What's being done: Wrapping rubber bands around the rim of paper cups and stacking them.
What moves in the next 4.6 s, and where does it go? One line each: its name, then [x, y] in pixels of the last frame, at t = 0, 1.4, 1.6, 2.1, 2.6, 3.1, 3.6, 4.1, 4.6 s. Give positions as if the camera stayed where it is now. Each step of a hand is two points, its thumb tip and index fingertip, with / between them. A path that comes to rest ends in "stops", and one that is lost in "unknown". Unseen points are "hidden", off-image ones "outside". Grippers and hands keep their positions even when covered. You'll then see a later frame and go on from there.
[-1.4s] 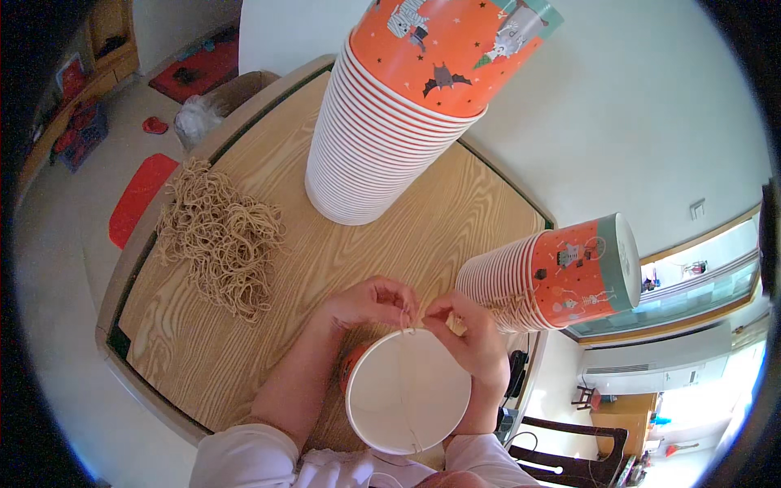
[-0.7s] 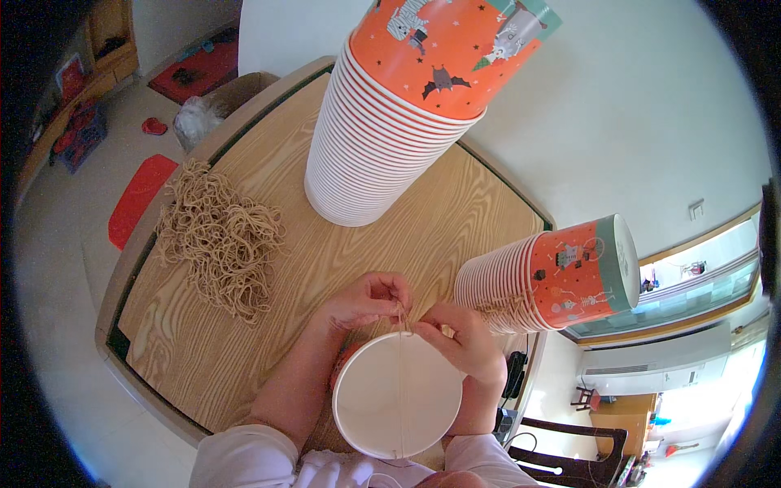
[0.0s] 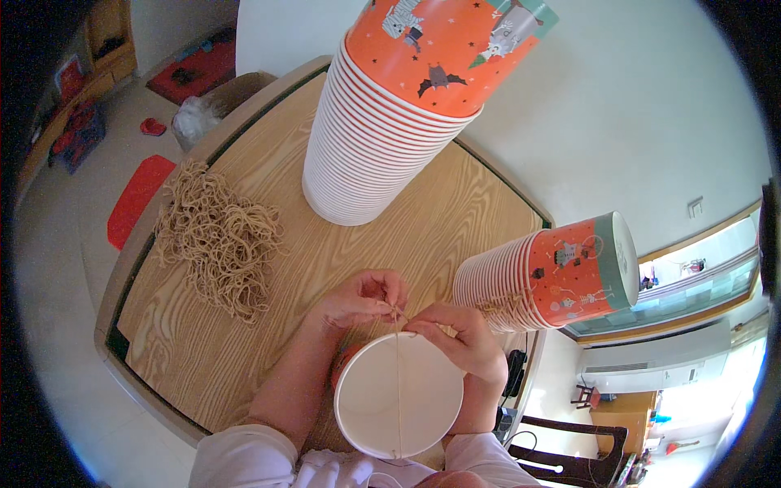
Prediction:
piece of tan twine: [398, 372] [402, 371] [402, 372] [402, 372] [405, 373] [406, 370] [405, 370] [407, 370] [424, 369]
left hand: [388, 309]/[388, 303] [401, 322]/[405, 309] [399, 325]/[404, 311] [400, 325]/[401, 315] unknown
right hand: [421, 327]/[412, 327] [424, 321]/[419, 319] [421, 323]/[417, 319] [421, 322]/[415, 318] [421, 324]/[416, 321] [421, 323]/[421, 305] [423, 318]/[422, 309] [416, 336]/[418, 329] [438, 332]/[434, 327]

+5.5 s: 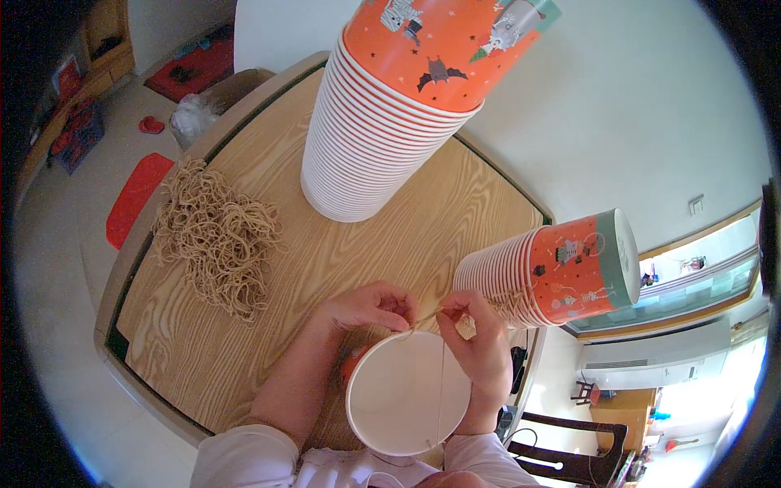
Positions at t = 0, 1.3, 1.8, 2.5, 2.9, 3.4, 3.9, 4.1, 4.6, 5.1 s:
orange Halloween paper bucket: [406, 392] [407, 394] [406, 396] [406, 393] [405, 392] [408, 399] [399, 421] [377, 423] [592, 435] [657, 241]
piece of tan twine: [442, 364] [441, 364] [440, 366] [440, 364] [447, 359] [451, 365] [444, 377] [450, 378] [556, 399] hidden
left hand: [408, 331]/[409, 328] [414, 320]/[414, 317] [409, 316]/[412, 315] [419, 320]/[422, 318] [402, 328]/[407, 322] [384, 337]/[391, 328] [360, 386]/[347, 369] [320, 374]/[313, 365] outside/[471, 449] [608, 234]/[633, 173]
right hand: [443, 318]/[450, 308] [436, 321]/[444, 312] [435, 326]/[439, 316] [432, 325]/[435, 314] [453, 328]/[456, 315] [458, 335]/[460, 328] [446, 346]/[443, 331] [439, 366]/[431, 348] [591, 394]/[647, 346] [641, 297]/[677, 277]

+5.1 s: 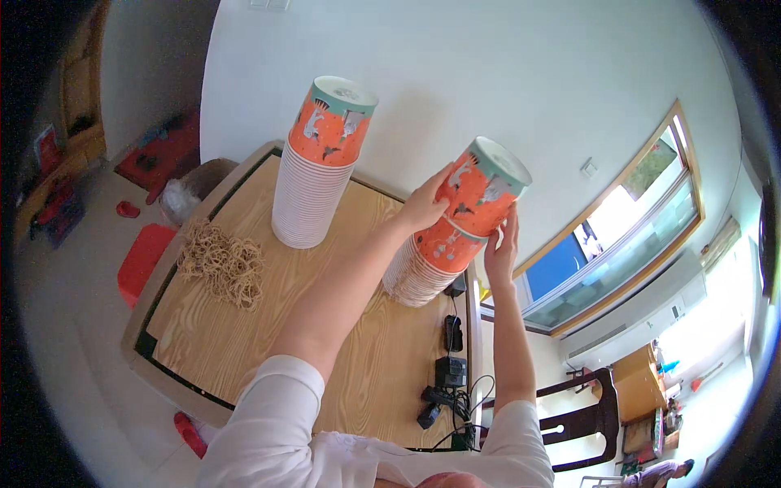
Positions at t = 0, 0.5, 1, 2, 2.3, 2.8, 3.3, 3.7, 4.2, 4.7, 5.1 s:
orange Halloween paper bucket: [481, 189] [460, 227] stops
orange Halloween paper bucket: [332, 122] [332, 122] [332, 122] [332, 122] [327, 120] [342, 101] [354, 256] [333, 311] [334, 313] [328, 308] [333, 305]
piece of tan twine: hidden hidden hidden hidden hidden hidden hidden hidden hidden [258, 210] [281, 232]
left hand: [445, 199]/[448, 160] [422, 237]/[432, 209] [318, 326]/[321, 304] [323, 336]/[323, 322] [329, 337]/[328, 324] [333, 338]/[332, 325] [312, 304]/[313, 298] [292, 286]/[297, 277] [261, 269]/[260, 268] [260, 174]/[256, 175] [285, 218]/[284, 214]
right hand: [501, 231]/[516, 204] [473, 285]/[475, 254] [578, 326]/[583, 312] [470, 238]/[474, 230] [347, 105]/[357, 88] [373, 84]/[377, 82] [431, 238]/[432, 226] [372, 305]/[359, 303] [362, 293]/[357, 272] [359, 292]/[356, 273] [353, 282]/[353, 267]

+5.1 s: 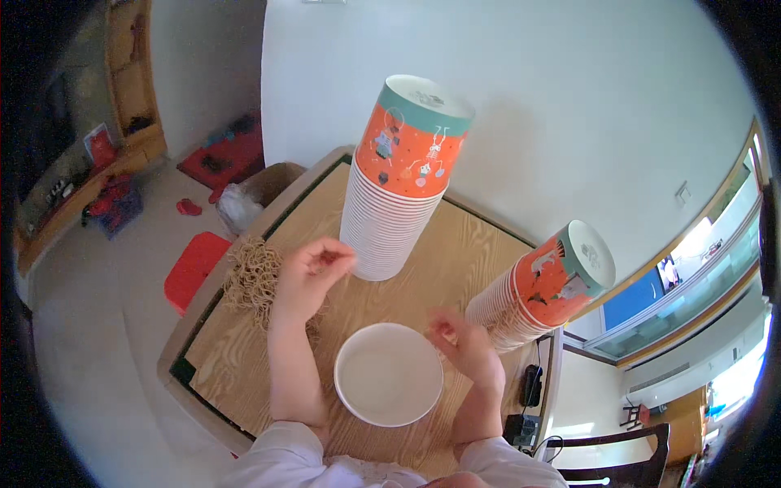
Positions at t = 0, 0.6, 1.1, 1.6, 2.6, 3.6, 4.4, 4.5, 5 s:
piece of tan twine: [345, 281] [398, 304] [386, 295] [392, 292] [348, 286] [348, 286] [348, 288] [347, 288] [366, 288]
left hand: [351, 263]/[350, 257] [398, 306]/[396, 304] [346, 270]/[348, 270] [366, 280]/[362, 272] [405, 303]/[406, 304] [411, 302]/[410, 304] [405, 302]/[404, 301] [407, 301]/[407, 300] [382, 286]/[382, 283]
right hand: [432, 336]/[433, 317] [401, 305]/[401, 298] [419, 304]/[414, 302] [428, 299]/[423, 291] [414, 301]/[413, 313] [416, 298]/[417, 312] [416, 299]/[413, 297] [418, 296]/[414, 298] [437, 319]/[441, 324]

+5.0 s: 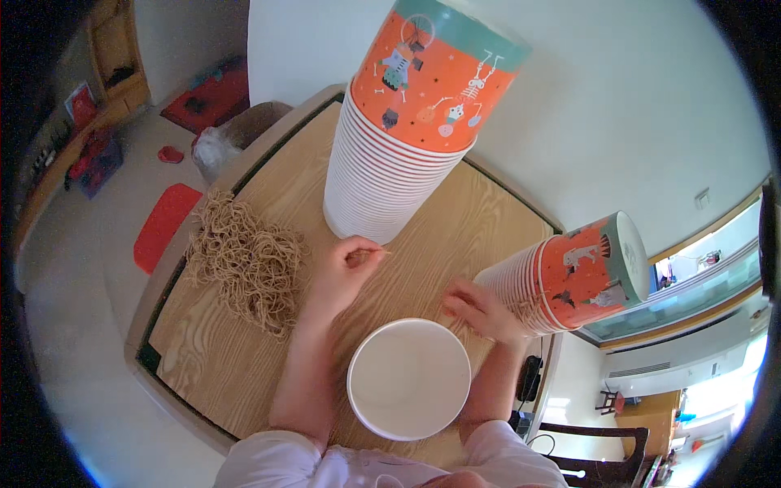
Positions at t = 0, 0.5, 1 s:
orange Halloween paper bucket: [409, 378] [371, 334] [360, 327]
piece of tan twine: [360, 257] [340, 285] [333, 281]
left hand: [381, 257]/[381, 253] [414, 330]/[408, 326] [420, 317]/[418, 316]
right hand: [445, 302]/[448, 307] [438, 309]/[439, 299] [435, 330]/[432, 316]

